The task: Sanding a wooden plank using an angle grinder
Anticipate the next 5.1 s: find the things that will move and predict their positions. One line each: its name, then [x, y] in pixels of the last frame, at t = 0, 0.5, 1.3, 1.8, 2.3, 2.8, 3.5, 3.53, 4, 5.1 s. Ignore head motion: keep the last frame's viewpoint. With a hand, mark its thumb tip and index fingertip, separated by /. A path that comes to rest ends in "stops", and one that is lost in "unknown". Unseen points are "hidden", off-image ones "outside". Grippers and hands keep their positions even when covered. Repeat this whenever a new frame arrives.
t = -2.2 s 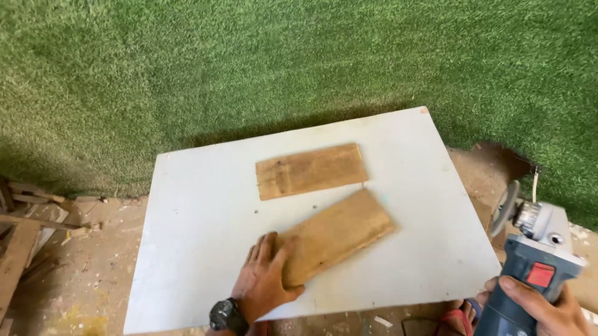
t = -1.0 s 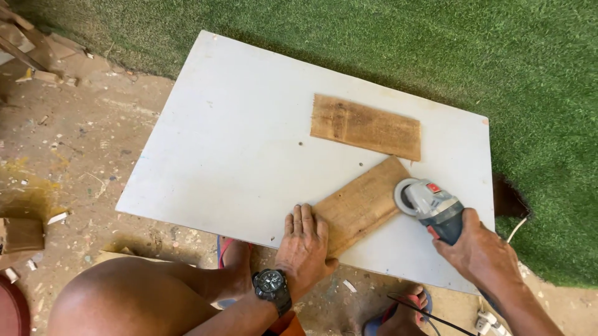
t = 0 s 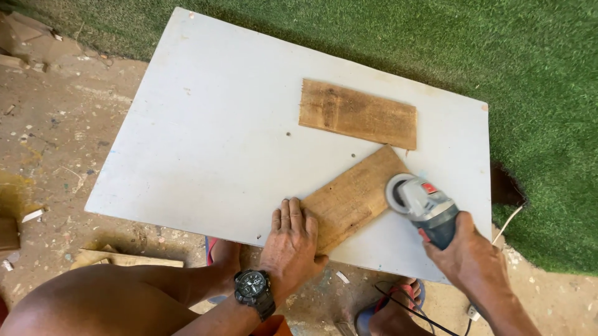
blue and silver angle grinder: [434, 217] [457, 207] [433, 203] [435, 198] [432, 217] [445, 211] [399, 217] [399, 214] [431, 193] [408, 191]
right hand: [428, 246]/[457, 225] [446, 233]/[478, 216] [427, 233]/[457, 211] [427, 229]/[458, 206] [424, 244]/[452, 223] [435, 240]/[464, 217] [398, 245]/[421, 216] [398, 244]/[421, 214] [422, 223]/[452, 201] [404, 223]/[429, 196]

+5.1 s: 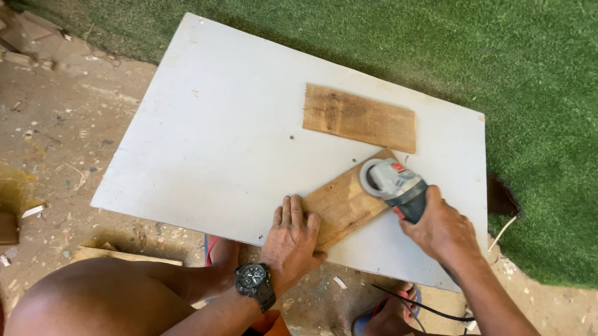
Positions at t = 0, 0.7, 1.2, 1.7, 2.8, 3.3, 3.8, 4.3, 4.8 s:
blue and silver angle grinder: [406, 194] [398, 184] [380, 187] [404, 176] [407, 195] [415, 175] [403, 184] [428, 172] [464, 188]
right hand: [402, 225]/[427, 200] [395, 216]/[420, 189] [379, 220]/[404, 186] [396, 208]/[425, 181] [403, 227]/[428, 200] [410, 207]/[436, 178] [402, 216]/[427, 187] [417, 201]/[448, 176] [445, 211]/[479, 198]

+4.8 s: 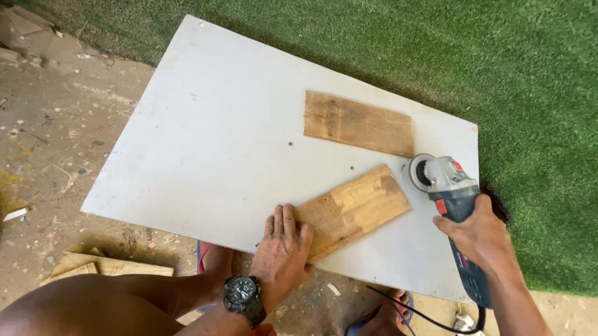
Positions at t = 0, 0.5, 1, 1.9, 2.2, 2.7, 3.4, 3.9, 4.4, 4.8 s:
blue and silver angle grinder: [454, 199] [426, 198] [405, 204] [440, 211] [433, 223] [420, 216] [447, 213] [454, 224] [443, 226] [412, 235]
right hand: [435, 222]/[468, 209] [413, 227]/[442, 205] [398, 235]/[423, 208] [427, 238]/[455, 220] [421, 247]/[449, 228] [411, 243]/[438, 218] [431, 240]/[461, 220] [440, 247]/[469, 234] [429, 251]/[459, 231] [405, 264]/[431, 239]

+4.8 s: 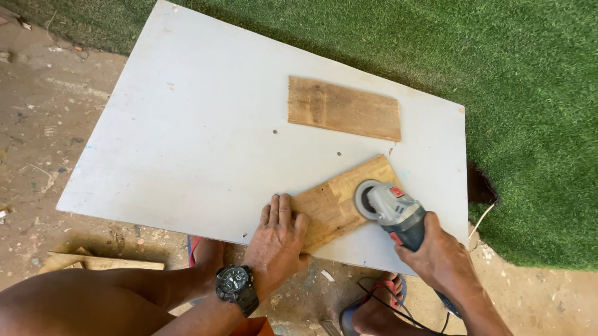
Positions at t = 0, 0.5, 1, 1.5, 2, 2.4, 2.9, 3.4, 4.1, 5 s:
blue and silver angle grinder: [404, 221] [429, 202] [393, 196] [370, 199] [417, 177] [403, 188] [436, 184] [388, 216] [400, 235] [413, 224]
left hand: [304, 257]/[294, 225] [306, 260]/[293, 228] [306, 260]/[293, 227] [303, 257]/[291, 228] [305, 257]/[291, 232] [303, 258]/[290, 233] [303, 262]/[287, 236] [303, 258]/[288, 232] [305, 257]/[290, 229] [306, 259]/[291, 225]
right hand: [396, 250]/[422, 224] [416, 229]/[446, 208] [388, 226]/[414, 201] [372, 233]/[394, 198] [406, 204]/[436, 182] [394, 216]/[423, 190] [420, 211]/[452, 193] [384, 245]/[407, 216] [394, 258]/[421, 238] [403, 250]/[431, 230]

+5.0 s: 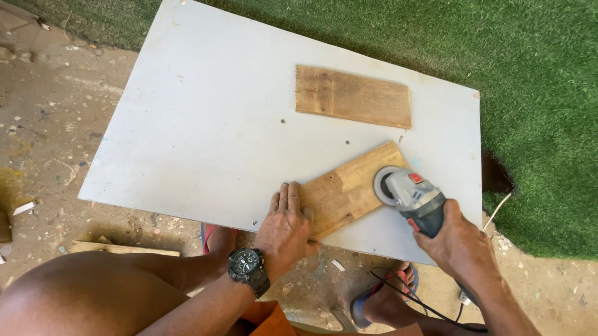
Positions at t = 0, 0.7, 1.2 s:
blue and silver angle grinder: [422, 207] [405, 205] [396, 205]
right hand: [412, 234]/[441, 213] [401, 236]/[427, 210] [393, 237]/[417, 209]

